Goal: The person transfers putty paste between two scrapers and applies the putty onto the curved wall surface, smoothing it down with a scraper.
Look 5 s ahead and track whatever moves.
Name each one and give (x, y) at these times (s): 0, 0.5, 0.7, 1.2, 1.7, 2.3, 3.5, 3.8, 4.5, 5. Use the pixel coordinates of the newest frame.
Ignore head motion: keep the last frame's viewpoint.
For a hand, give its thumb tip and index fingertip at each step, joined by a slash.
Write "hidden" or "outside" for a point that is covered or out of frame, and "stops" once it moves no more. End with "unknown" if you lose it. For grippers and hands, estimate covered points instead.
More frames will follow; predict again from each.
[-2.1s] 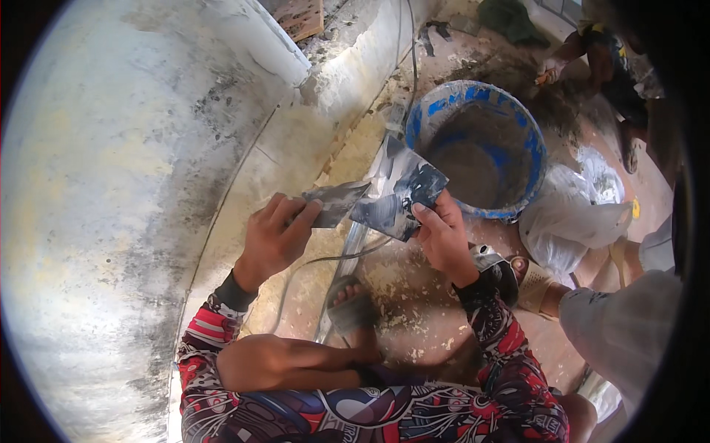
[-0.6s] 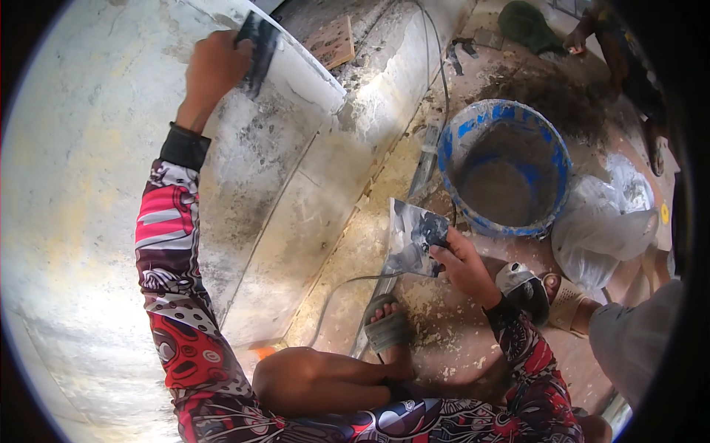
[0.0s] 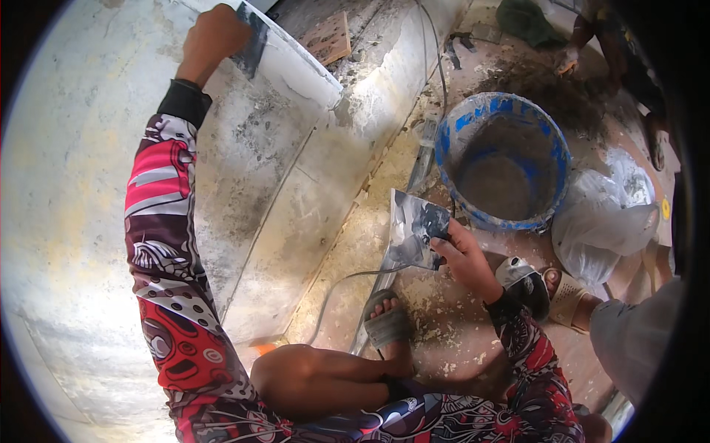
dark blue steel putty scraper: (248, 40) (199, 21) (224, 30) (253, 50) (198, 45) (235, 57) (225, 42) (199, 44) (232, 54) (270, 78)
left hand: (239, 26)/(222, 27) (184, 9)/(173, 22) (211, 13)/(202, 17) (241, 47)/(231, 51) (187, 40)/(178, 54) (221, 53)/(209, 60) (216, 37)/(207, 52) (194, 42)/(187, 60) (218, 48)/(205, 57) (259, 74)/(248, 82)

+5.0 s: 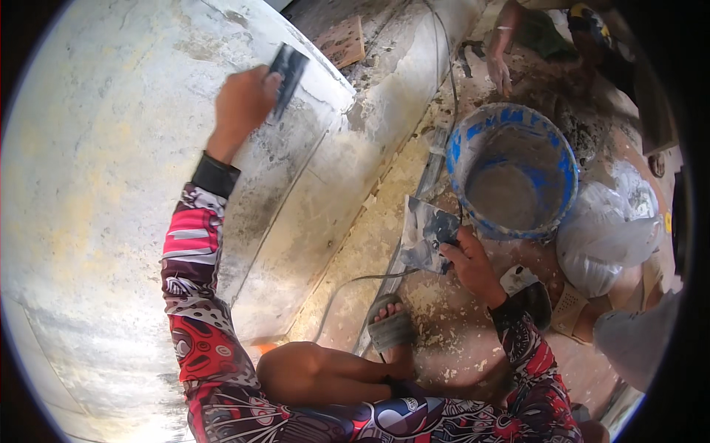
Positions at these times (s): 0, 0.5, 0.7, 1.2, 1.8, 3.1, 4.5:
dark blue steel putty scraper: (286, 80) (333, 96) (318, 87) (266, 56) (247, 42) (286, 68) (374, 267)
putty-covered steel scraper: (429, 235) (430, 234) (431, 234) (428, 234) (431, 235) (429, 236) (406, 243)
left hand: (276, 75)/(264, 82) (325, 104)/(315, 106) (311, 90)/(300, 94) (255, 50)/(242, 56) (235, 32)/(227, 42) (277, 72)/(267, 79) (374, 239)/(389, 251)
right hand: (444, 246)/(437, 232) (444, 245)/(438, 231) (446, 245)/(439, 230) (444, 249)/(436, 231) (444, 247)/(437, 230) (443, 248)/(436, 229) (425, 254)/(420, 232)

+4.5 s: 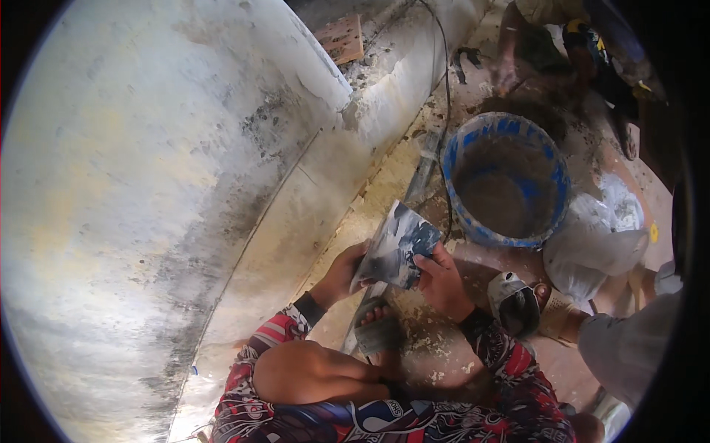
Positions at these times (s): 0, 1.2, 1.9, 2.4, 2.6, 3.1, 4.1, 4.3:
dark blue steel putty scraper: (364, 269) (361, 251) (368, 237) (362, 249) (371, 244) (381, 250) (351, 222) (349, 220)
putty-covered steel scraper: (398, 246) (428, 226) (412, 241) (418, 230) (398, 243) (412, 239) (417, 234) (419, 235)
left hand: (364, 241)/(379, 253) (350, 265)/(350, 262) (352, 247)/(358, 232) (352, 260)/(355, 254) (358, 254)/(364, 241) (368, 262)/(377, 241) (331, 231)/(337, 222) (326, 225)/(335, 215)
right hand: (417, 258)/(413, 235) (438, 240)/(436, 227) (427, 254)/(424, 239) (434, 250)/(430, 234) (413, 269)/(408, 241) (425, 253)/(423, 238) (430, 245)/(426, 232) (433, 246)/(428, 234)

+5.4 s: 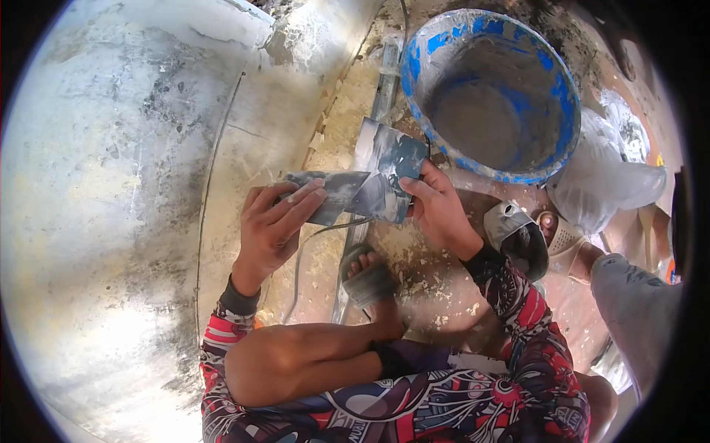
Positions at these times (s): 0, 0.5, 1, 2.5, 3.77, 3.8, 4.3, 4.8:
dark blue steel putty scraper: (327, 194) (293, 182) hidden (204, 17) (223, 36) (221, 40) (222, 18) (215, 87)
left hand: (301, 216)/(320, 191) (252, 194)/(280, 179) (205, 3)/(217, 2) (189, 38)/(223, 12) (212, 61)/(230, 37) (210, 64)/(228, 40) (206, 44)/(228, 19) (204, 112)/(220, 83)
right hand: (404, 180)/(394, 161) (414, 177)/(407, 161) (406, 192)/(398, 173) (413, 187)/(405, 174) stops

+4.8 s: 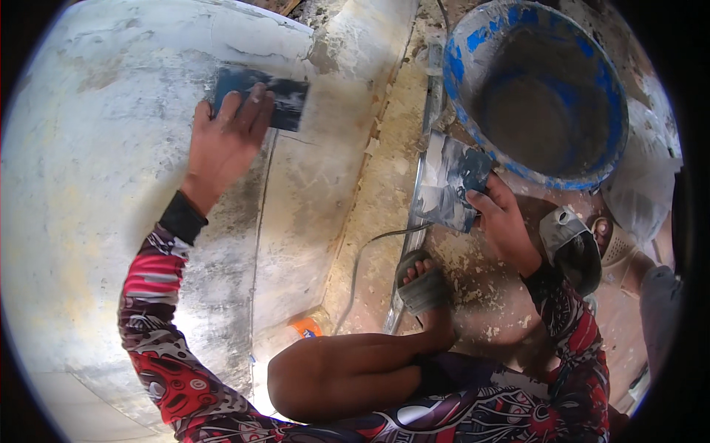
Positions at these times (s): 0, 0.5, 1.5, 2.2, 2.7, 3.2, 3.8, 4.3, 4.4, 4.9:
dark blue steel putty scraper: (261, 99) (277, 63) (128, 54) (387, 202) (343, 153) (376, 197) (374, 179) (245, 39) (232, 38) (274, 57)
putty-covered steel scraper: (453, 183) (455, 182) (454, 184) (432, 196) (435, 192) (446, 169) (425, 182) (440, 191) (443, 189) (448, 186)
left hand: (252, 123)/(265, 95) (269, 71)/(258, 82) (120, 58)/(114, 78) (368, 184)/(388, 188) (326, 165)/(341, 162) (369, 223)/(373, 218) (349, 204)/(359, 182) (236, 45)/(227, 56) (222, 36)/(213, 45) (267, 63)/(257, 73)
right hand: (470, 192)/(461, 176) (474, 193)/(466, 175) (472, 192)/(465, 178) (442, 207)/(431, 182) (458, 202)/(448, 174) (470, 182)/(460, 168) (445, 192)/(434, 172) (459, 204)/(450, 185) (462, 201)/(453, 182) (468, 198)/(458, 181)

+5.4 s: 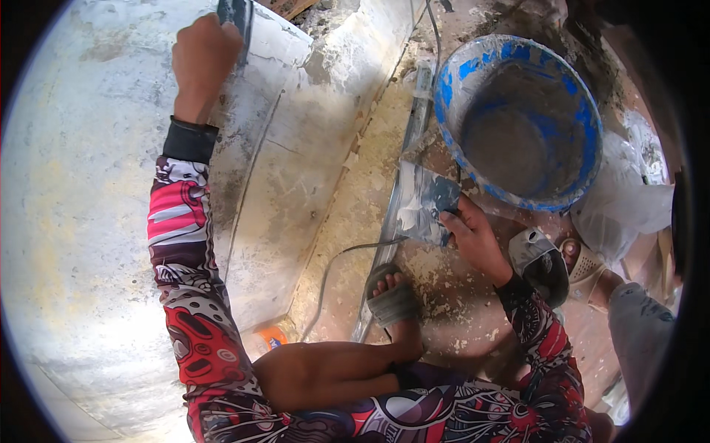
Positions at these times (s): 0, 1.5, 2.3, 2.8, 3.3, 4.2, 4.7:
dark blue steel putty scraper: (235, 24) (167, 29) (219, 30) (264, 58) (276, 49) (101, 40) (378, 218)
left hand: (227, 26)/(217, 33) (158, 20)/(147, 32) (209, 24)/(193, 36) (256, 56)/(242, 71) (270, 49)/(255, 59) (93, 36)/(85, 57) (356, 196)/(374, 201)
right hand: (444, 214)/(436, 200) (442, 218)/(436, 203) (444, 217)/(440, 210) (445, 218)/(437, 203) (447, 218)/(439, 199) (443, 219)/(435, 198) (429, 218)/(424, 197)

